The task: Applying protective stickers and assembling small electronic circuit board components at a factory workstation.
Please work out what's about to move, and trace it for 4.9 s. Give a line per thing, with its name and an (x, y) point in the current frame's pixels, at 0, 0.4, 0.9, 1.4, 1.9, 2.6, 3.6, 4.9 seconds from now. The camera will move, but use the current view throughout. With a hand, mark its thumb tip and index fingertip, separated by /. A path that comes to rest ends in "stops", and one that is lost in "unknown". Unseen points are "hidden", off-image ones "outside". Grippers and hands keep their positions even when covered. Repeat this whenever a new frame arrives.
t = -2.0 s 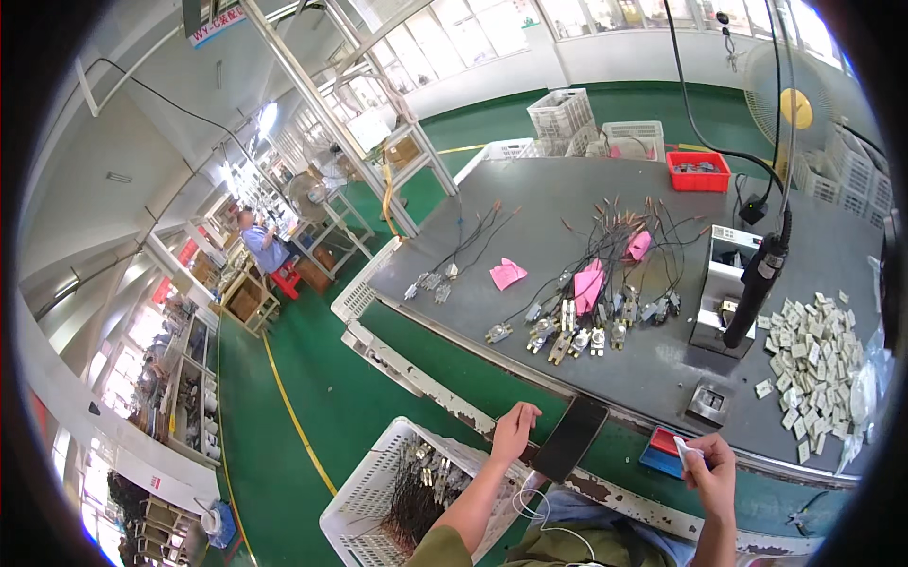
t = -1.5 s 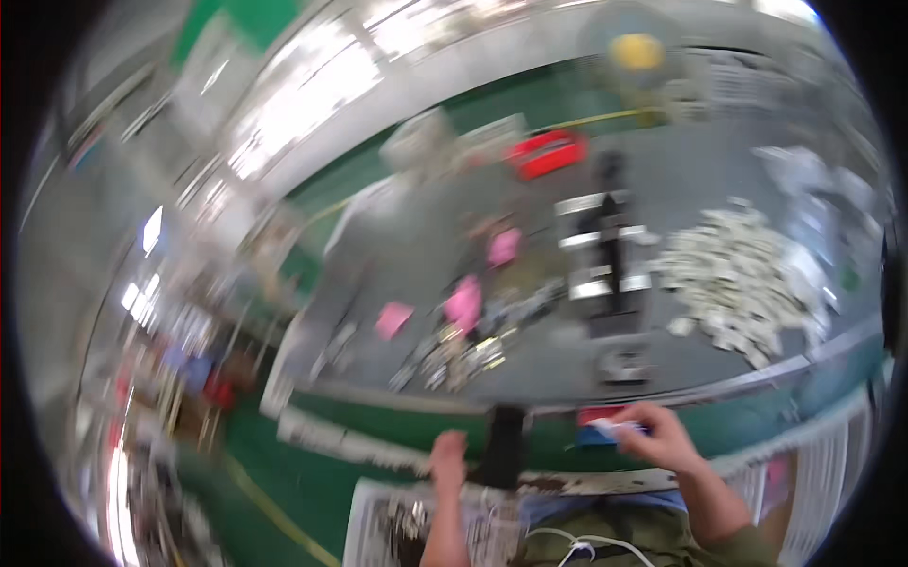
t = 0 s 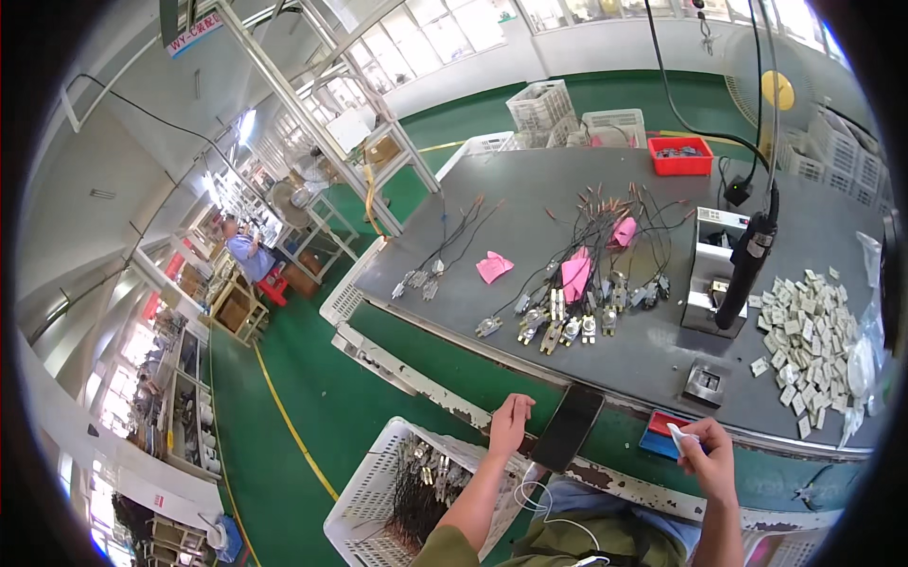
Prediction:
left hand: (522, 400)/(530, 405) (522, 400)/(531, 405) (522, 400)/(530, 406) (522, 399)/(531, 405) (525, 400)/(533, 407) (599, 417)/(607, 410) (537, 394)/(536, 409) (539, 395)/(537, 409)

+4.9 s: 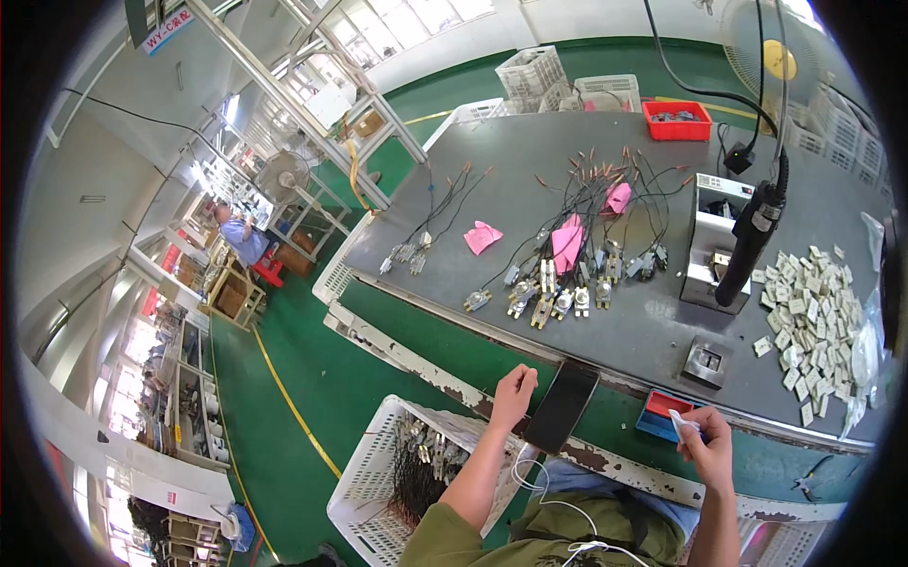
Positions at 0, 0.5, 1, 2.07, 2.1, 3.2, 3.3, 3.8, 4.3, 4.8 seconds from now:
small white cloth: (677, 421) (680, 421) (680, 418) (669, 406) (670, 406) (659, 402) (660, 402) (655, 388) (650, 374) (655, 380)
small dark-handled screwdriver: hidden hidden hidden (692, 423) (693, 423) (675, 415) (676, 415) (668, 415) (697, 405) (692, 387)
left hand: (532, 370)/(530, 385) (529, 369)/(528, 385) (528, 364)/(528, 381) (583, 371)/(584, 379) (590, 372)/(592, 377) (646, 415)/(659, 386) (647, 415)/(660, 387) (653, 404)/(656, 391) (637, 369)/(635, 363) (642, 378)/(640, 372)
right hand: (686, 425)/(686, 423) (688, 426)/(688, 423) (687, 422)/(687, 420) (672, 423)/(684, 392) (671, 424)/(684, 389) (652, 424)/(671, 363) (651, 424)/(671, 363) (648, 426)/(667, 359) (683, 412)/(692, 383) (663, 393)/(668, 391)

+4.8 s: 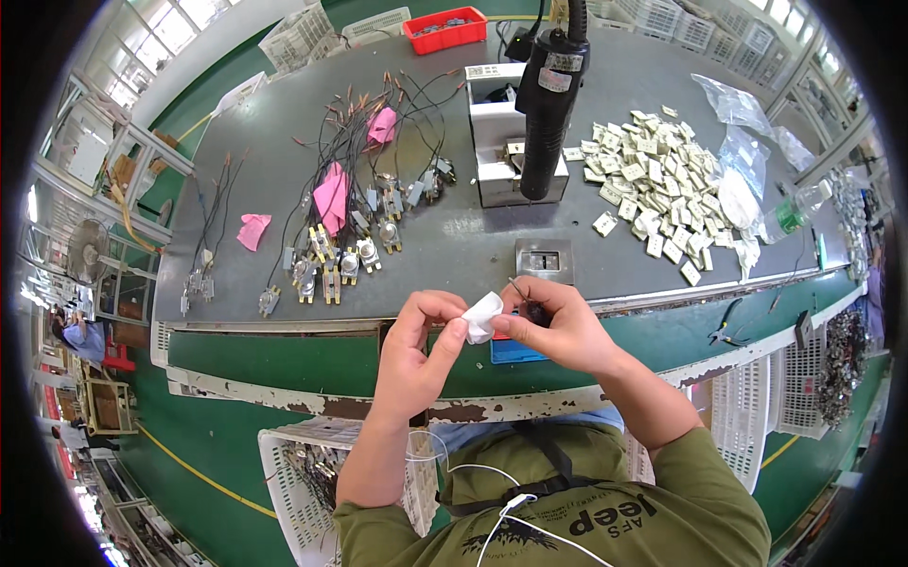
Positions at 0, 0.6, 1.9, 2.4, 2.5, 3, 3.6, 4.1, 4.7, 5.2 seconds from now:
small white cloth: (481, 318) (481, 328) (483, 329) (486, 316) (489, 307) (485, 318) (463, 323) (442, 338) (463, 309) (470, 310)
small dark-handled screwdriver: (533, 306) (528, 307) (538, 306) (541, 314) (541, 312) hidden hidden (494, 309) hidden hidden
left hand: (462, 325)/(457, 317) (459, 324)/(450, 316) (457, 325)/(449, 313) (490, 332)/(478, 305) (480, 328)/(476, 304) (418, 313)/(436, 311) (420, 300)/(426, 293) (451, 306)/(449, 292) (406, 293)/(418, 298) (420, 295)/(419, 295)
right hand: (499, 328)/(506, 321) (506, 320)/(504, 321) (510, 319)/(515, 321) (506, 320)/(508, 317) (510, 319)/(513, 316) (539, 302)/(540, 302) (528, 304)/(526, 302) (462, 331)/(452, 294) (504, 284)/(491, 304) (516, 283)/(498, 307)

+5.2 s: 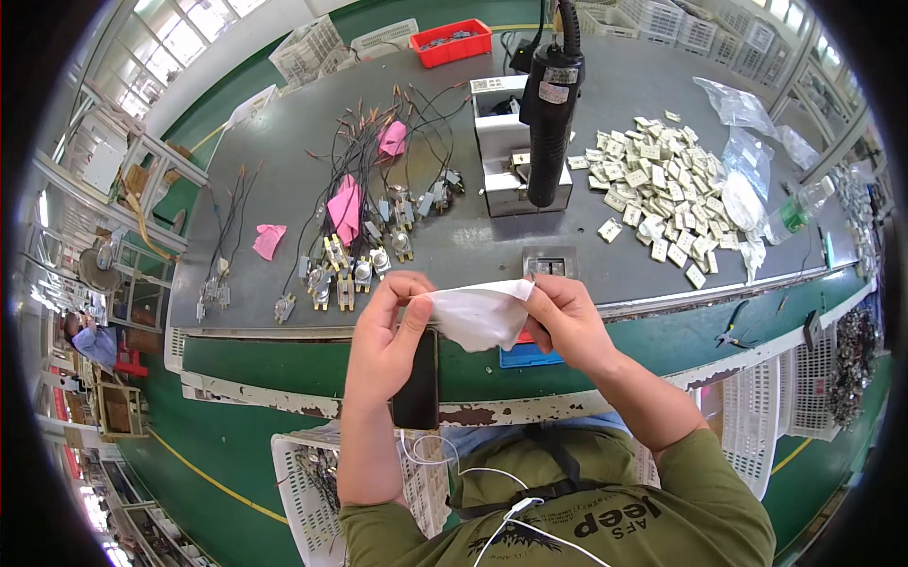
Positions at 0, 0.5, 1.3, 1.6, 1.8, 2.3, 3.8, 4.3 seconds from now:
small white cloth: (478, 313) (467, 317) (425, 325) (428, 325) (432, 316) (467, 313) (486, 304) (490, 343)
small dark-handled screwdriver: hidden (539, 329) (459, 358) (452, 353) (453, 348) hidden hidden hidden
left hand: (431, 299)/(430, 299) (434, 295)/(425, 292) (423, 307)/(409, 297) (428, 306)/(413, 297) (433, 309)/(418, 300) (469, 397)/(478, 349) (511, 376)/(505, 338) (477, 344)/(471, 326)
right hand: (522, 287)/(506, 310) (520, 295)/(502, 316) (463, 372)/(433, 363) (455, 363)/(424, 356) (456, 357)/(426, 353) (478, 348)/(456, 323) (503, 317)/(492, 300) (497, 344)/(493, 336)

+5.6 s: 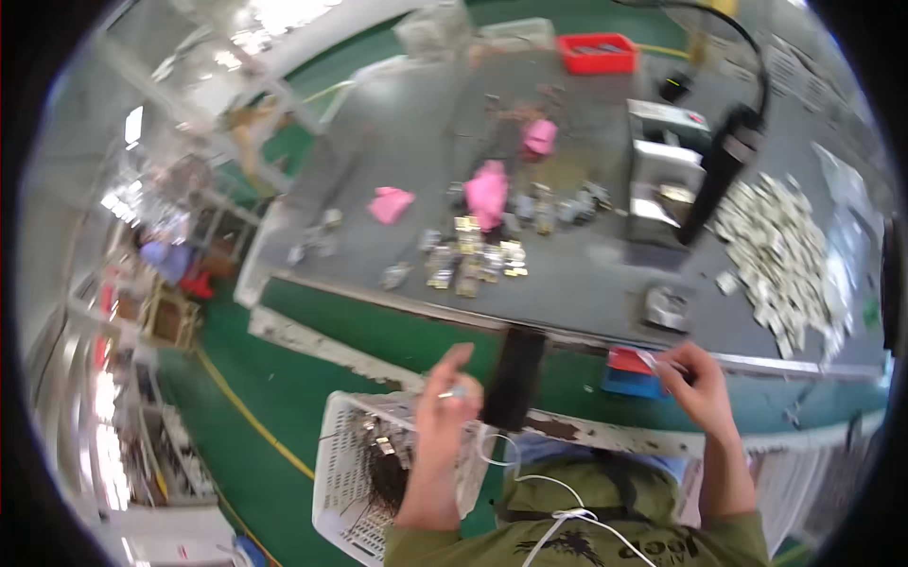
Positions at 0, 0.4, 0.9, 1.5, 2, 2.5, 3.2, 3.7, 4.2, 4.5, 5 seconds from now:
small white cloth: (650, 361) (634, 383) (633, 385) (653, 388) (669, 391) (665, 392) (659, 393) (663, 394) (656, 391) stops
metal thermostat component with black wire: (454, 393) (486, 391) (507, 391) (504, 389) (504, 393) (505, 398) (527, 401) (542, 400) (537, 404) (539, 407) (531, 403)
left hand: (436, 406)/(438, 354) (488, 395)/(488, 349) (513, 399)/(505, 354) (511, 400)/(495, 356) unknown
right hand: (650, 366)/(650, 363) (643, 388)/(644, 385) (643, 388)/(644, 385) (833, 365)/(837, 355) (677, 393)/(679, 392) (811, 339)/(805, 343) (668, 391)/(667, 392) (668, 397)/(670, 399) (664, 392)/(664, 394) stops

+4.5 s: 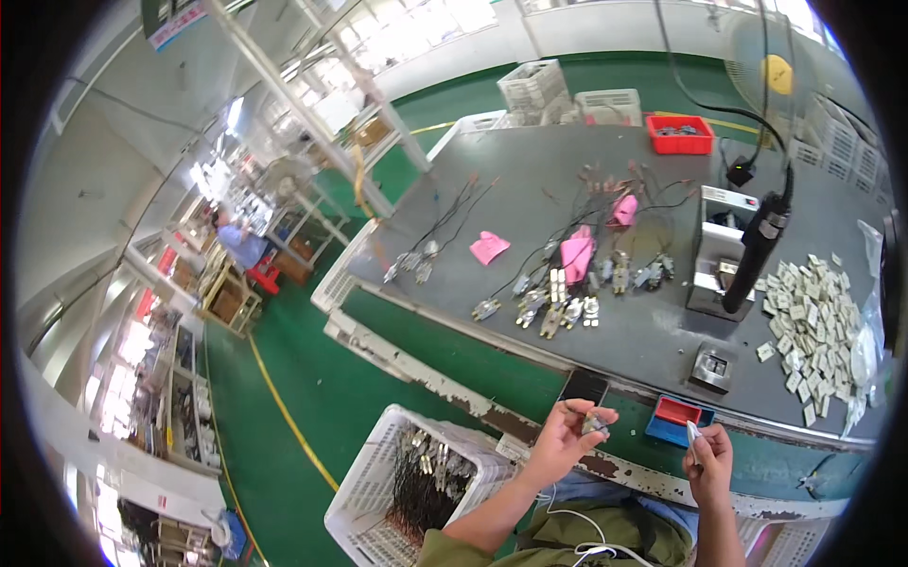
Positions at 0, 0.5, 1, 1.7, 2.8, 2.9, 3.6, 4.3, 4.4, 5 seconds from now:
small white cloth: (692, 435) (689, 432) (698, 431) (683, 441) (690, 433) (691, 435) (705, 431) (695, 411) (693, 410) (687, 410)
metal thermostat component with black wire: (594, 427) (588, 422) (523, 404) (575, 433) (585, 426) (586, 427) (598, 446) (612, 420) stops
left hand: (599, 433)/(592, 407) (591, 428)/(584, 398) (524, 402)/(496, 358) (590, 424)/(583, 396) (583, 418)/(592, 396) (584, 419)/(591, 393) (586, 438)/(589, 395) (613, 434)/(583, 379) stops
right hand: (699, 436)/(700, 437) (698, 433)/(698, 434) (704, 432)/(706, 433) (690, 441)/(690, 441) (696, 438)/(697, 440) (697, 437)/(698, 439) (710, 433)/(710, 436) (705, 418)/(704, 413) (703, 416)/(701, 411) (696, 413)/(696, 411)

